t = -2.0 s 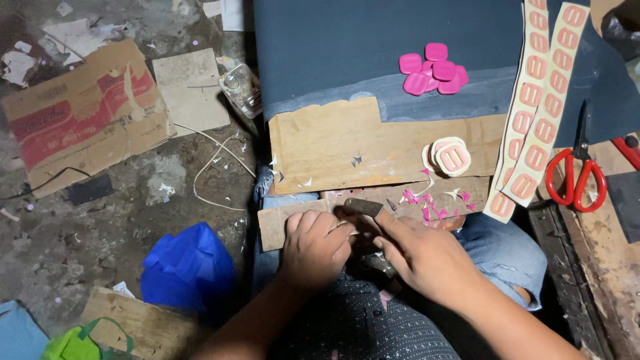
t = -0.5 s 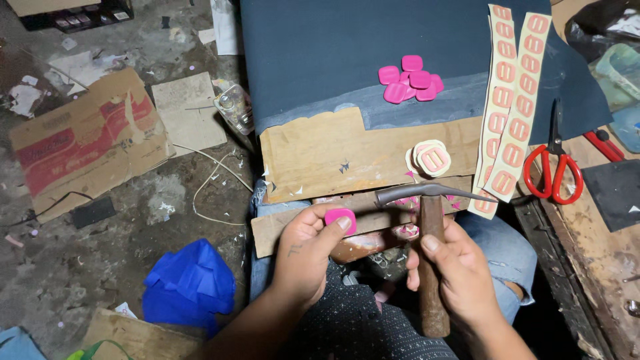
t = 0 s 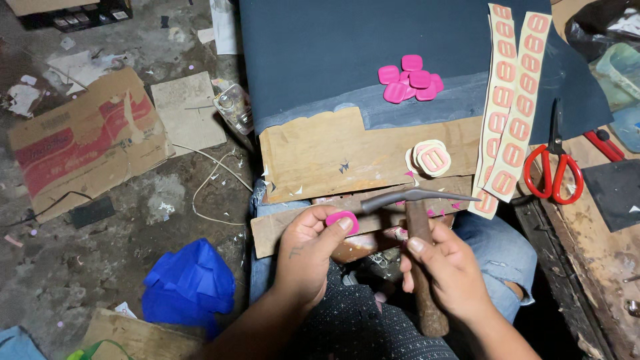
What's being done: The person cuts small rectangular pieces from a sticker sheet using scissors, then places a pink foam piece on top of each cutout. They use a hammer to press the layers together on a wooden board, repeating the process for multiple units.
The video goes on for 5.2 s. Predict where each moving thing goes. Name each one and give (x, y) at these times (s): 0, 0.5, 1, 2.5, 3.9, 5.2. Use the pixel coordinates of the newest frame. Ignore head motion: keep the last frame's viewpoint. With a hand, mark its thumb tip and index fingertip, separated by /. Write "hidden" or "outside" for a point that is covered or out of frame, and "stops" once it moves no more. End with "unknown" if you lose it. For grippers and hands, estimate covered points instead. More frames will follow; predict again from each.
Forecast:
wooden-handled hammer: (421, 243) (426, 241) (404, 233) (392, 232) (392, 232) (385, 225)
pink rounded square piece: (342, 222) (342, 215) (337, 214) (424, 94) stops
cream and orange sticker cutout: (433, 159) (433, 159) (433, 159) (433, 159) (414, 183) (324, 199)
left hand: (344, 222)/(343, 214) (339, 220)/(334, 206) (335, 227)/(335, 218) outside/(442, 357) (371, 239)/(373, 240) (321, 202)/(321, 191)
right hand: (416, 240)/(402, 231) (422, 236)/(409, 229) (399, 247)/(404, 220) (447, 135)/(463, 116) (422, 188)/(428, 185) (397, 258)/(397, 223)

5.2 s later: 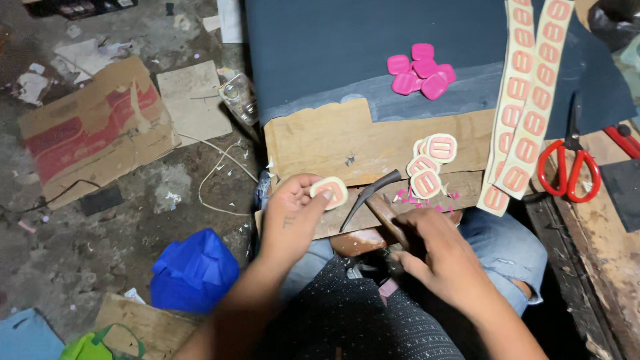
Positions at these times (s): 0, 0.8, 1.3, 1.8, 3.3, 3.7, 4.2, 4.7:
wooden-handled hammer: (390, 220) (363, 218) (246, 154) (256, 162) (248, 176) (254, 167) (264, 176) (256, 172)
cream and orange sticker cutout: (329, 192) (277, 219) (278, 220) (281, 225) (281, 226) stops
left hand: (326, 195)/(326, 184) (270, 217)/(274, 213) (272, 218)/(274, 215) (271, 219)/(272, 215) (271, 222)/(270, 221) stops
right hand: (401, 253)/(403, 218) (354, 226)/(355, 203) (281, 192)/(286, 166) (296, 207)/(304, 181) (289, 211)/(290, 185) (285, 210)/(287, 184) (296, 217)/(303, 191) (291, 215)/(296, 189)

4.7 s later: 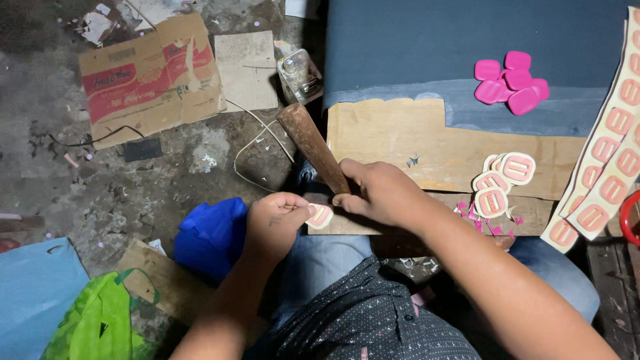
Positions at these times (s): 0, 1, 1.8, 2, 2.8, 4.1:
wooden-handled hammer: (320, 155) (329, 159) (335, 160) (326, 149) (314, 150) (300, 167)
right hand: (338, 204)/(347, 179) (342, 208)/(347, 182) (344, 210)/(346, 184) (338, 204)/(339, 179) (336, 202)/(337, 180) (336, 205)/(336, 185)

